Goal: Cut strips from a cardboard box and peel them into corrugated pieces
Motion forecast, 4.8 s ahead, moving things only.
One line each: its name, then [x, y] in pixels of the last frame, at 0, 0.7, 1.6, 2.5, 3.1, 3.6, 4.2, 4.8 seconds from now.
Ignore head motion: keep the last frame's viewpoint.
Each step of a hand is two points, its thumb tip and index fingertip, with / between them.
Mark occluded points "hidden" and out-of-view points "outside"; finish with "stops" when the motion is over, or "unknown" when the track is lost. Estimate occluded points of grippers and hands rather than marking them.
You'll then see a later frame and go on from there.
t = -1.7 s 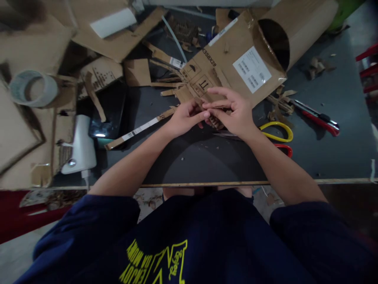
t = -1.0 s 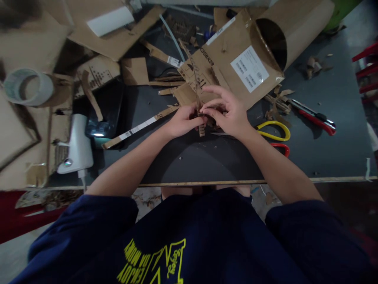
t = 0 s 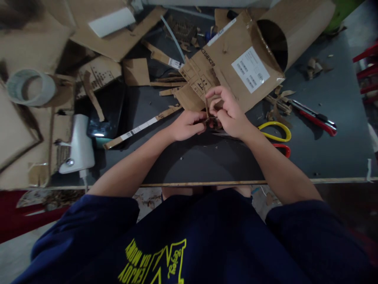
long corrugated cardboard strip: [207, 104] [203, 87] [203, 100] [208, 87] [202, 98] [203, 99] [208, 114] [207, 112]
peeled brown paper liner strip: hidden hidden [208, 88] [214, 89] [216, 86] [221, 87] [221, 92] [219, 88]
left hand: [203, 128]/[206, 130] [206, 109]/[201, 128] [209, 109]/[205, 115] [209, 114]/[206, 119] [212, 116]/[206, 117] [208, 119]/[205, 123] [213, 117]/[204, 121] [210, 115]/[200, 120]
right hand: [210, 109]/[203, 99] [202, 117]/[211, 85] [207, 109]/[205, 110] [204, 110]/[203, 100] [207, 106]/[205, 106] [212, 101]/[209, 101] [216, 96]/[210, 97] [209, 105]/[205, 104]

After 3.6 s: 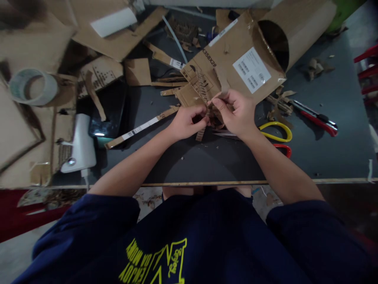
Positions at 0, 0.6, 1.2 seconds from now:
long corrugated cardboard strip: [204, 99] [209, 114] [208, 112]

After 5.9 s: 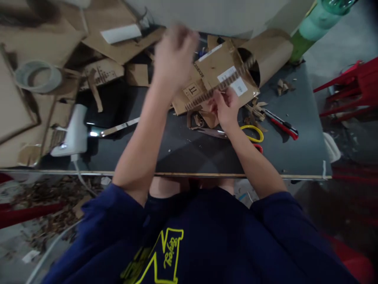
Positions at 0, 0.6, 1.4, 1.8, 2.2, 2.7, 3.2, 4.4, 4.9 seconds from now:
long corrugated cardboard strip: [221, 85] [238, 73] [182, 68] [183, 69] [185, 67] [186, 66] [186, 63] [187, 64] [183, 61]
left hand: [192, 38]/[196, 50] [206, 107]/[202, 104] [193, 96]/[194, 98] [195, 98]/[191, 100] [195, 99]/[193, 100] [198, 98]/[193, 100] [198, 99]/[192, 100] [200, 99]/[191, 101] [197, 102]/[191, 100]
right hand: [216, 89]/[212, 94] [206, 94]/[208, 106] [196, 110]/[192, 106] [198, 107]/[195, 106] [197, 108]/[195, 106] [198, 108]/[196, 108] stops

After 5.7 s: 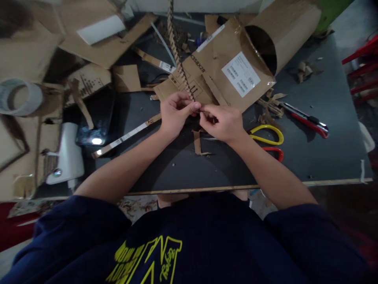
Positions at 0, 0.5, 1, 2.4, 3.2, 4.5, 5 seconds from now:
long corrugated cardboard strip: [176, 57] [170, 56] [167, 59] [166, 61] [175, 60] [214, 54] [231, 52]
left hand: [200, 106]/[190, 101] [200, 104]/[193, 98] [202, 110]/[194, 102] [199, 109]/[191, 105] [202, 110]/[203, 104] [206, 115]/[204, 121] [202, 109]/[205, 110]
right hand: [202, 113]/[200, 113] [205, 112]/[200, 112] [204, 113]/[200, 111] [203, 115]/[202, 116] [205, 119]/[205, 119] [207, 117]/[209, 116] [218, 93]/[225, 104]

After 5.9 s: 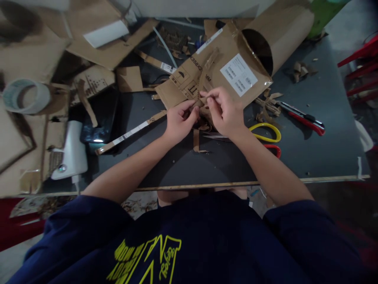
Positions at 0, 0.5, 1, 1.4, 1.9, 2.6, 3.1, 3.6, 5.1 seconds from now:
long corrugated cardboard strip: [204, 75] [232, 65] [236, 77] [234, 77] [231, 88] [228, 92] stops
left hand: [203, 106]/[201, 113] [198, 106]/[200, 109] [198, 107]/[197, 113] [195, 109]/[199, 112] [201, 113]/[202, 119] [199, 114]/[201, 119] [200, 114]/[201, 117] [201, 113]/[201, 119] [195, 113]/[198, 118]
right hand: [207, 101]/[203, 100] [247, 72]/[236, 79] [260, 66]/[252, 75] [258, 71]/[252, 73] [256, 74]/[252, 75] [256, 77]/[253, 77] [257, 78]/[252, 78] [258, 77]/[254, 77] [262, 78]/[258, 77]

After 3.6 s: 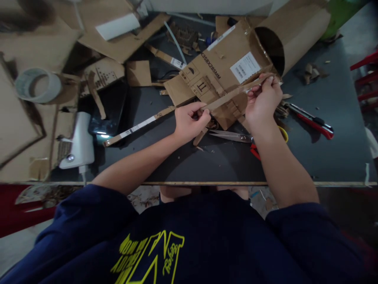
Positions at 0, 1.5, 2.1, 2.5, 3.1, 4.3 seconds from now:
long corrugated cardboard strip: [236, 92] [235, 92] [233, 93] [233, 93] [235, 92] [192, 76]
left hand: [209, 110]/[208, 116] [203, 110]/[206, 115] [199, 109]/[204, 115] [198, 109]/[205, 113] [198, 109]/[200, 116] [206, 95]/[203, 101]
right hand: [268, 77]/[264, 77] [272, 78]/[268, 77] [273, 73]/[264, 77] [275, 68]/[263, 77] [280, 73]/[273, 75] [210, 105]/[203, 98]

